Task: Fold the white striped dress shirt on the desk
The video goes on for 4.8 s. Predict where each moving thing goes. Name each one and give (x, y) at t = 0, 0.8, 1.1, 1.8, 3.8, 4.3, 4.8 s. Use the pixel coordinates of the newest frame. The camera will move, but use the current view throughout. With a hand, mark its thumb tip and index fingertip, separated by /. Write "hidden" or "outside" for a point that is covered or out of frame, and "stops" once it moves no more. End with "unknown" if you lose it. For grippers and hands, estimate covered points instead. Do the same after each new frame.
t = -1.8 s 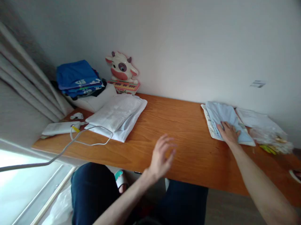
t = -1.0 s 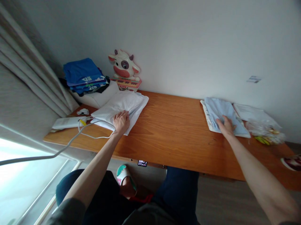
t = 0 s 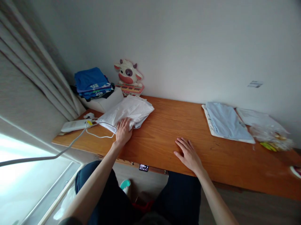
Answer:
white striped dress shirt: (126, 111) (132, 111) (180, 142) (184, 150) (181, 153) (168, 164) (183, 180)
left hand: (133, 127)/(132, 119) (137, 122)/(137, 117) (195, 176)/(196, 163) (138, 121)/(141, 117) (179, 188)/(187, 164) (162, 209)/(168, 198) (154, 190)/(154, 187)
right hand: (176, 152)/(175, 141) (177, 152)/(176, 141) (203, 145)/(209, 136) (199, 146)/(207, 135) (223, 142)/(207, 143) (183, 177)/(189, 161) (216, 214)/(212, 208)

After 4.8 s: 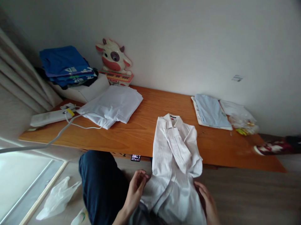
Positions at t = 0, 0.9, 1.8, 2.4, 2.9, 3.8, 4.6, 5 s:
left hand: (147, 176)/(148, 174) (160, 154)/(159, 157) (141, 144)/(139, 144) (163, 127)/(167, 126) (150, 173)/(142, 161) (152, 194)/(152, 188) (146, 206)/(145, 204) (150, 166)/(150, 166)
right hand: (201, 187)/(197, 183) (222, 151)/(226, 149) (197, 144)/(199, 136) (178, 138)/(176, 138) (124, 117)/(114, 118) (202, 171)/(203, 167) (215, 203)/(218, 203) (170, 141)/(166, 137)

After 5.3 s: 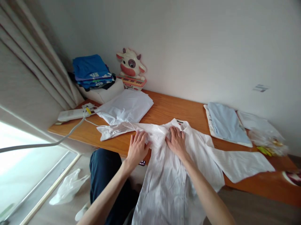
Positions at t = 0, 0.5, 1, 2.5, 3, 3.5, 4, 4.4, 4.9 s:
white striped dress shirt: (173, 172) (175, 173) (175, 173) (177, 175) (171, 179) (172, 176) (170, 176) (175, 177) (176, 178)
left hand: (151, 144)/(152, 136) (134, 131)/(129, 122) (143, 129)/(145, 121) (146, 150)/(150, 149) (146, 152)/(148, 149) (146, 153)/(150, 150) (144, 150)/(149, 148) (151, 149)/(158, 149) (152, 150)/(157, 150)

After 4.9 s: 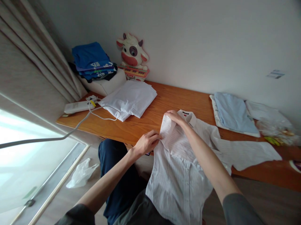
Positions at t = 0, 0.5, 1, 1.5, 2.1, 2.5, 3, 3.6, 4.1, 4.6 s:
white striped dress shirt: (182, 164) (181, 164) (181, 165) (180, 165) (179, 166) (180, 166) (180, 165) (183, 157) (183, 158) (183, 161)
left hand: (158, 139)/(162, 138) (156, 138)/(162, 137) (153, 139)/(159, 140) (154, 139)/(158, 138) (151, 139)/(159, 138) (150, 139)/(157, 139) (164, 127)/(169, 126) (165, 127)/(164, 118) (169, 128)/(169, 119) (172, 131)/(168, 118)
right hand: (165, 114)/(167, 117) (167, 115)/(168, 118) (166, 114)/(165, 115) (165, 114)/(165, 114) (164, 114)/(165, 113) (163, 114)/(164, 113) (167, 114)/(164, 114) (216, 153)/(217, 147) (229, 172)/(229, 173) (239, 175)/(239, 170)

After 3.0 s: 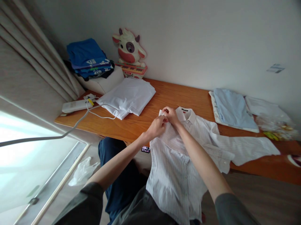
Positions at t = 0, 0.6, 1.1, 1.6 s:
white striped dress shirt: (179, 161) (182, 154) (182, 154) (182, 158)
left hand: (162, 124)/(168, 123) (164, 124)/(163, 115) (168, 125)/(168, 116) (171, 128)/(166, 116)
right hand: (165, 112)/(162, 111) (214, 149)/(215, 143) (228, 167)/(227, 167) (237, 170)/(238, 165)

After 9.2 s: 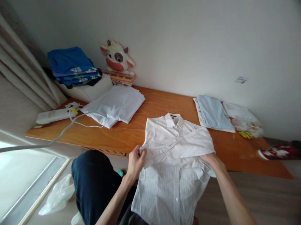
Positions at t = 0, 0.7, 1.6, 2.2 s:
left hand: (146, 149)/(142, 156) (147, 159)/(146, 161) outside/(214, 209) (211, 186)/(211, 190)
right hand: (194, 149)/(192, 140) (187, 147)/(187, 137) (210, 158)/(208, 147) (218, 158)/(209, 144)

